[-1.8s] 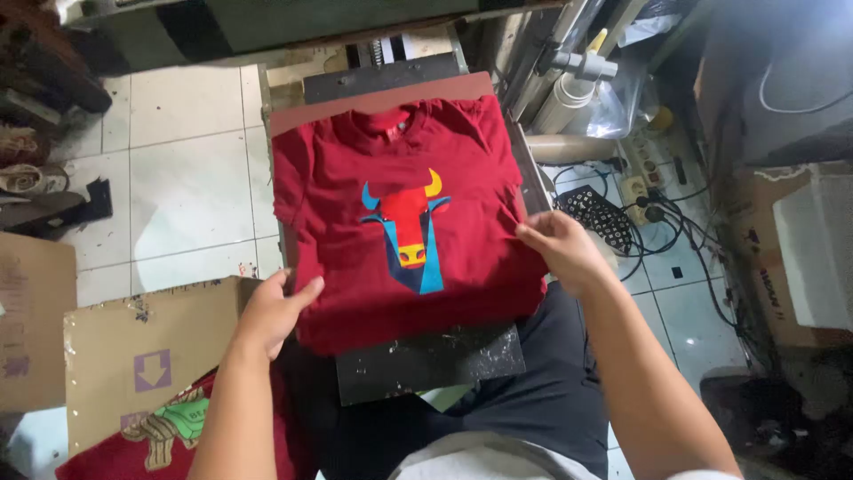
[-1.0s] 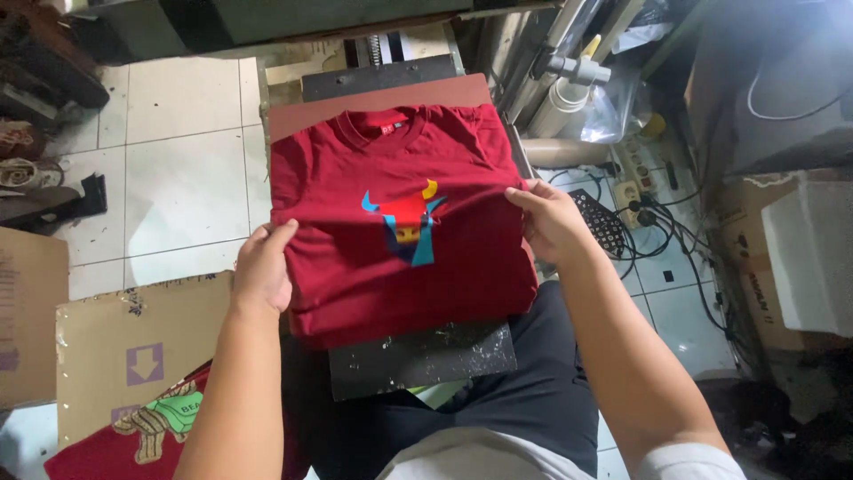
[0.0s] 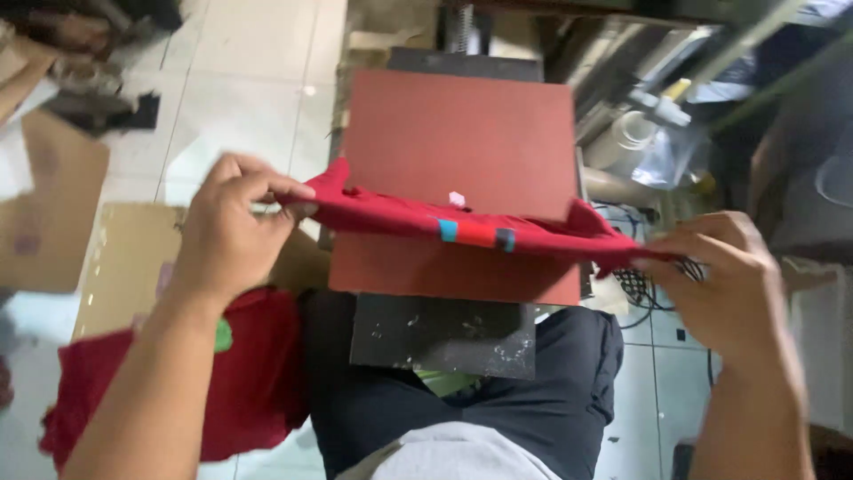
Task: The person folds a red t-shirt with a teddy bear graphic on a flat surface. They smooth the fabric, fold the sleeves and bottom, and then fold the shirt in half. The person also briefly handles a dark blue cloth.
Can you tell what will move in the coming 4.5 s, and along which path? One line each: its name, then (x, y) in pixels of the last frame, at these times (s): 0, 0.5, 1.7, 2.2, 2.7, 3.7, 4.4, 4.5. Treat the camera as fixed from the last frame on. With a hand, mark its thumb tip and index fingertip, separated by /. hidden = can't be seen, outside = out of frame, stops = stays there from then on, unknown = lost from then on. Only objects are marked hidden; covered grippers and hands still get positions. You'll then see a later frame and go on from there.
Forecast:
red t-shirt with bull graphic: (467, 235) (261, 212) (195, 240) stops
red t-shirt with teddy bear graphic: (227, 367) (227, 367) (215, 372) (180, 371) (272, 330) (458, 205) stops
left hand: (304, 210)/(307, 196) (36, 152)/(50, 146) (172, 329)/(168, 319) (75, 356)/(76, 352) (85, 282)/(81, 277) (380, 236)/(365, 222) (392, 217)/(382, 221) (391, 221)/(382, 225)
right hand: (636, 260)/(650, 245) (407, 188)/(403, 177) (239, 310)/(245, 304) (208, 366)/(218, 361) (448, 393)/(463, 370) (571, 255)/(579, 248) (560, 243)/(568, 243) (559, 249)/(567, 246)

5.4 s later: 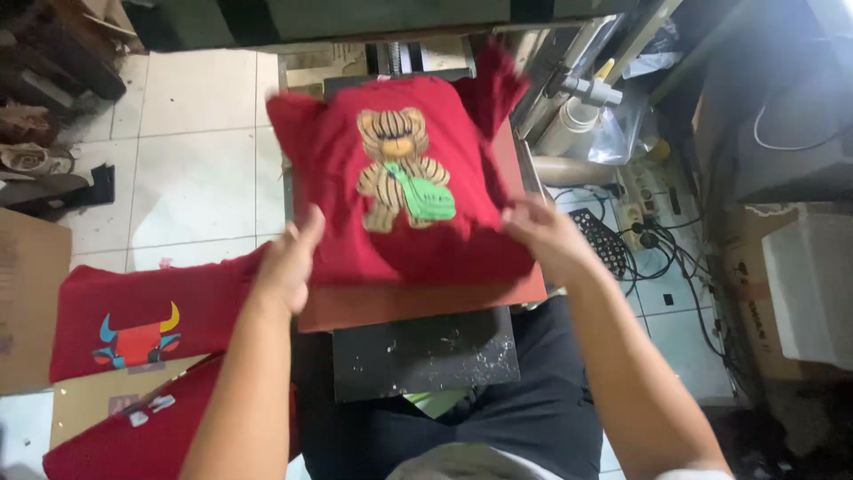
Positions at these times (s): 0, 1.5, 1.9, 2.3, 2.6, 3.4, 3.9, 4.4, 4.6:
red t-shirt with teddy bear graphic: (403, 180) (416, 218) (415, 228) (415, 227) (417, 249) stops
left hand: (320, 203)/(299, 225) (328, 290)/(309, 291) (328, 314)/(314, 318) (330, 274)/(323, 276) (326, 309)/(315, 310) (384, 269)/(365, 232) (414, 267)/(400, 230) (324, 264)/(302, 253) (315, 248)/(306, 248)
right hand: (502, 217)/(506, 201) (520, 276)/(531, 273) (522, 292)/(535, 291) (517, 265)/(523, 259) (531, 298)/(536, 283) (454, 265)/(459, 226) (440, 263)/(451, 223) (517, 238)/(526, 237) (520, 222)/(526, 218)

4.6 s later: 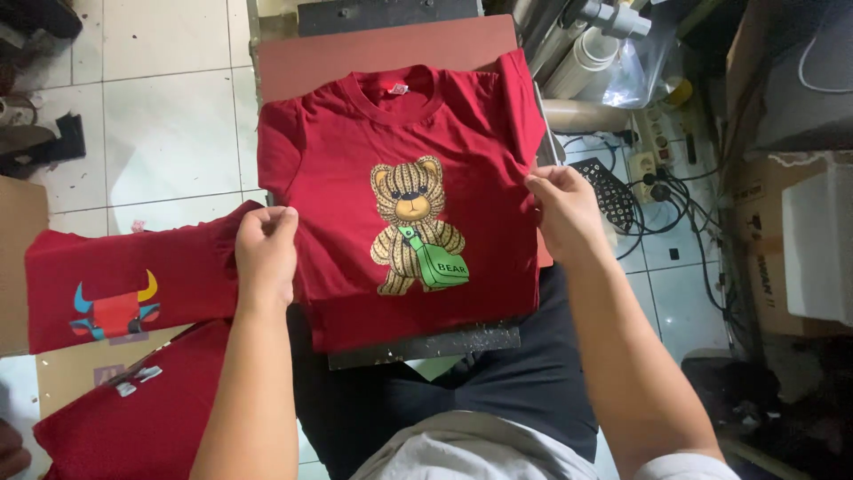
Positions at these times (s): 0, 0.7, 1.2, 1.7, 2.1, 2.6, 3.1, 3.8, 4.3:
red t-shirt with teddy bear graphic: (411, 211) (407, 151) (407, 208) (406, 227) stops
left hand: (295, 211)/(286, 211) (141, 146)/(105, 138) (303, 295)/(287, 288) (297, 306)/(286, 320) (359, 273)/(352, 268) (396, 278)/(379, 245) (401, 280)/(381, 248) (389, 303)/(391, 266) (391, 281)/(382, 242)
right hand: (527, 180)/(533, 175) (642, 106)/(678, 84) (533, 266)/(546, 262) (541, 279)/(557, 290) (482, 263)/(485, 251) (431, 277)/(440, 227) (425, 287)/(436, 232) (441, 278)/(448, 236) (449, 274)/(452, 230)

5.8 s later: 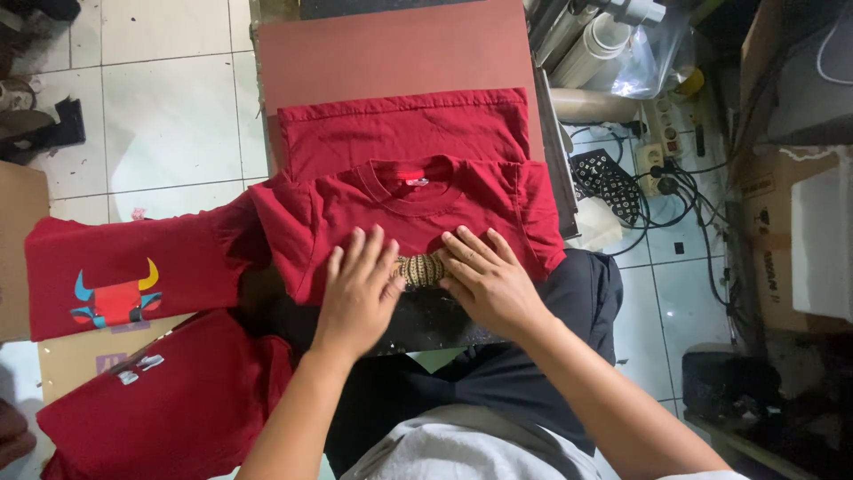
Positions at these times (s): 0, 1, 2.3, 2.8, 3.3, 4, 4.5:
left hand: (403, 280)/(398, 244) (389, 268)/(381, 262) (385, 258)/(368, 250) (378, 252)/(369, 251) (380, 256)/(370, 248) (374, 263)/(370, 249) (366, 257)/(370, 245)
right hand: (439, 282)/(437, 254) (467, 261)/(472, 249) (451, 256)/(474, 238) (432, 282)/(430, 239) (445, 272)/(451, 233) (397, 279)/(389, 260) (395, 281)/(385, 264)

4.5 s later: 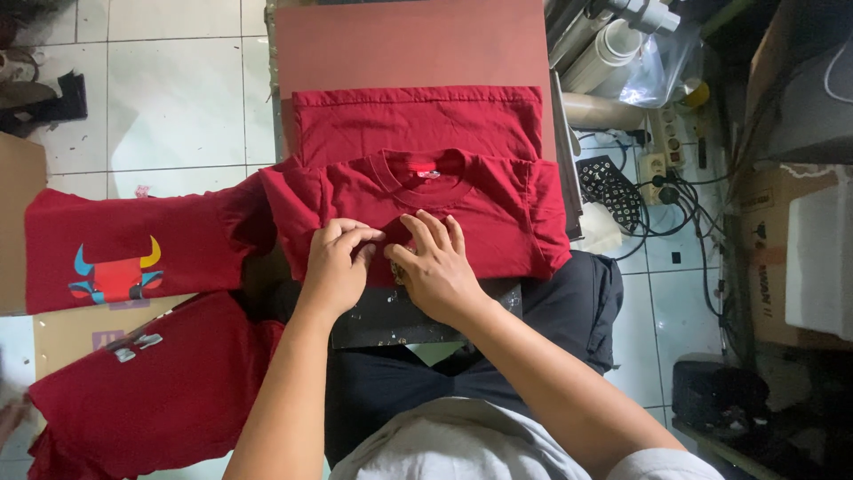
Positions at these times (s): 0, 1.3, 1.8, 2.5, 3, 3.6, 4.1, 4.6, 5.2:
left hand: (375, 247)/(380, 235) (425, 251)/(427, 216) (403, 234)/(385, 193) (415, 258)/(388, 202) (411, 257)/(387, 202) (405, 251)/(390, 204) (422, 283)/(428, 251) (426, 282)/(423, 270) (411, 253)/(399, 254)
right hand: (403, 272)/(394, 256) (445, 255)/(443, 223) (445, 250)/(461, 202) (459, 251)/(466, 209) (431, 264)/(449, 210) (471, 244)/(476, 219) (447, 269)/(448, 236) (450, 286)/(449, 261) (459, 251)/(465, 250)

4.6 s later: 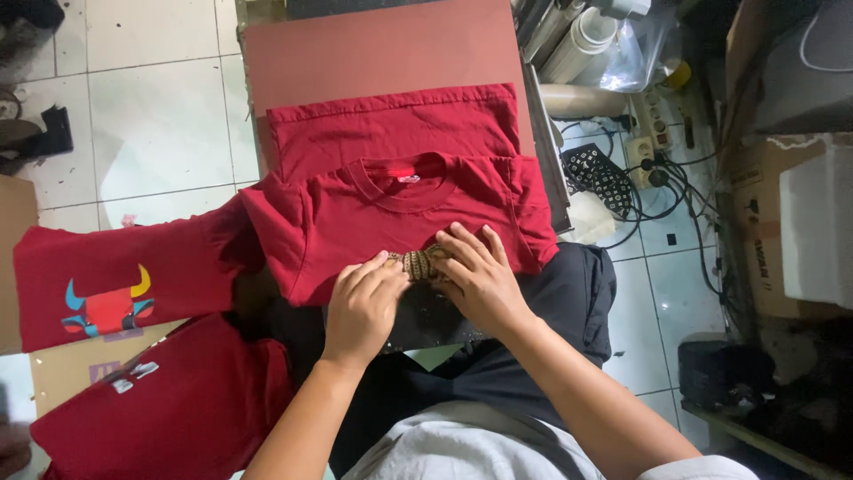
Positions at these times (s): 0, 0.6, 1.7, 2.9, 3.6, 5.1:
left hand: (414, 287)/(409, 274) (396, 259)/(385, 260) (394, 265)/(384, 266) (405, 196)/(402, 183) (400, 196)/(400, 178) (396, 196)/(399, 173)
right hand: (439, 288)/(435, 264) (444, 253)/(451, 251) (436, 258)/(445, 255) (418, 207)/(413, 195) stops

